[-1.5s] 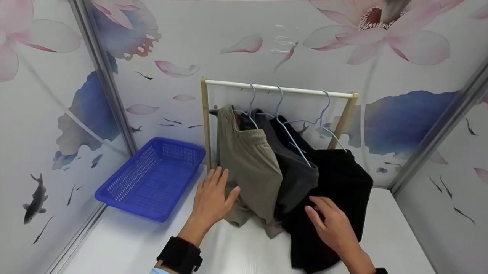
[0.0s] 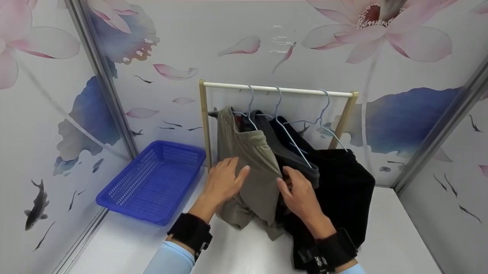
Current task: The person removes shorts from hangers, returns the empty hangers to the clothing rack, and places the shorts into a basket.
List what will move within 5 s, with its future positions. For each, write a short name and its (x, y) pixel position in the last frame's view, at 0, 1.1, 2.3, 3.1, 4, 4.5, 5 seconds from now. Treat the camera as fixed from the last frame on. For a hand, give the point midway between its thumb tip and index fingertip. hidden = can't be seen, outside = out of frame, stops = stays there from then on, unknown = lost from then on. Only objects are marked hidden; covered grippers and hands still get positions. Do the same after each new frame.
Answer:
khaki shorts: (250, 172) (251, 169) (255, 174) (259, 195) (265, 215) (265, 220) (261, 222)
light blue wire hanger: (249, 121) (249, 121) (255, 124) (256, 161) (262, 190) (265, 196) (266, 197)
left hand: (247, 163) (247, 171) (240, 167) (230, 169) (225, 188) (226, 197) (225, 197)
right hand: (283, 174) (279, 173) (304, 170) (314, 197) (322, 218) (323, 225) (320, 223)

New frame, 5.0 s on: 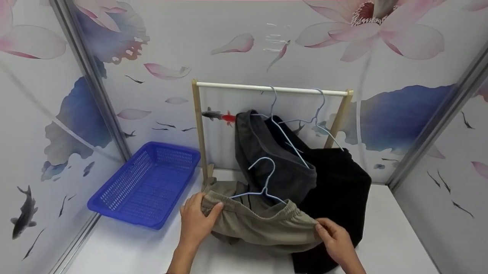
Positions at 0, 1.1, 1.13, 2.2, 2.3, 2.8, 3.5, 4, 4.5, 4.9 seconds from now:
khaki shorts: (258, 224) (258, 228) (258, 228) (253, 233) stops
light blue wire hanger: (262, 198) (272, 209) (272, 209) (265, 213) (266, 213) (265, 213) (262, 218) (263, 217) stops
left hand: (220, 199) (231, 204) (231, 205) (225, 208) (225, 210) (220, 209) (214, 211) (215, 215) (210, 212) (208, 211)
right hand: (317, 223) (309, 227) (309, 227) (305, 228) (305, 229) (305, 231) (306, 233) stops

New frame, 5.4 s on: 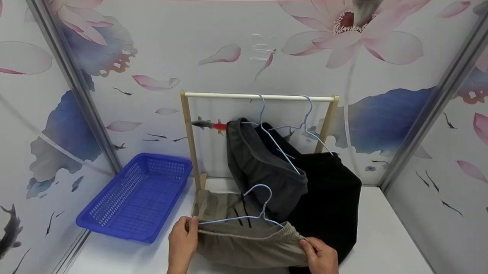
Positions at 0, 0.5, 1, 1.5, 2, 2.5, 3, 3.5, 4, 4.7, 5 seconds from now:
light blue wire hanger: (260, 221) (260, 220) (260, 219) (261, 218) (260, 218) (258, 220) (257, 221) (255, 222) (255, 219) (249, 223) (247, 225)
left hand: (200, 220) (196, 220) (192, 220) (192, 217) (193, 218) (193, 217) (201, 218) (204, 219) (207, 214) (227, 209) (236, 207)
right hand: (303, 239) (303, 242) (302, 242) (302, 241) (301, 242) (298, 243) (298, 245) (296, 246) (296, 244) (292, 242) (291, 243)

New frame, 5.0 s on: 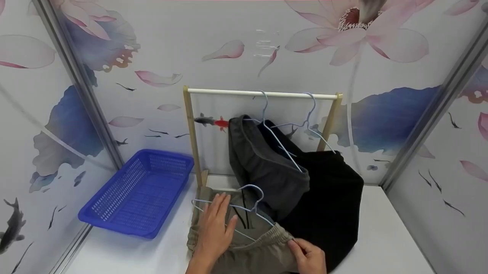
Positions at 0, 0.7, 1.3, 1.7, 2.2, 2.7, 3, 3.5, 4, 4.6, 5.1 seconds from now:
light blue wire hanger: (248, 222) (246, 226) (245, 229) (245, 230) (244, 230) (240, 229) (236, 228) (231, 227) (229, 226) stops
left hand: (237, 204) (243, 214) (242, 217) (241, 219) (240, 219) (235, 217) (232, 217) (226, 216) (224, 215) stops

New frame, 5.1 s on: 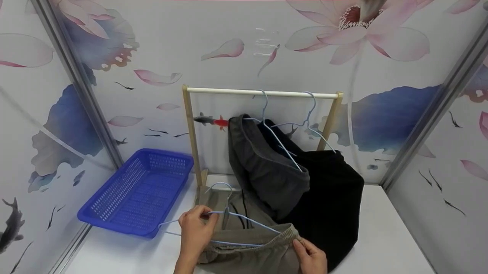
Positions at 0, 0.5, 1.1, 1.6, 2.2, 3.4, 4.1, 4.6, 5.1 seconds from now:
light blue wire hanger: (226, 225) (225, 224) (224, 223) (220, 210) (221, 213) (226, 225) (231, 232) stops
left hand: (220, 214) (219, 214) (218, 214) (212, 211) (213, 212) (222, 219) (226, 224) (228, 223) unknown
right hand: (296, 239) (296, 243) (297, 241) (300, 245) (297, 242) (304, 239) (295, 237) (288, 245) (289, 247)

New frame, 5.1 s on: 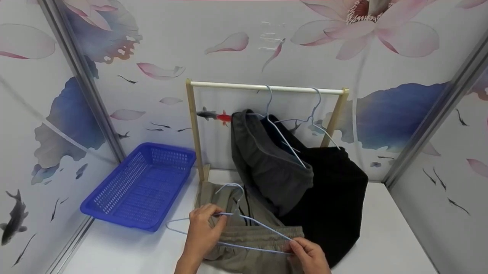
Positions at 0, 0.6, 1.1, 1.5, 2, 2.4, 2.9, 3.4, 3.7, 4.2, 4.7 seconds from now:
light blue wire hanger: (235, 228) (238, 219) (243, 210) (248, 205) (253, 197) (256, 191) (255, 182) (258, 170) (259, 164) (260, 155) (262, 145)
right hand: (291, 243) (295, 240) (299, 238) (302, 235) (305, 231) (308, 226) (307, 216) (306, 207) (306, 202) (306, 194) (307, 185)

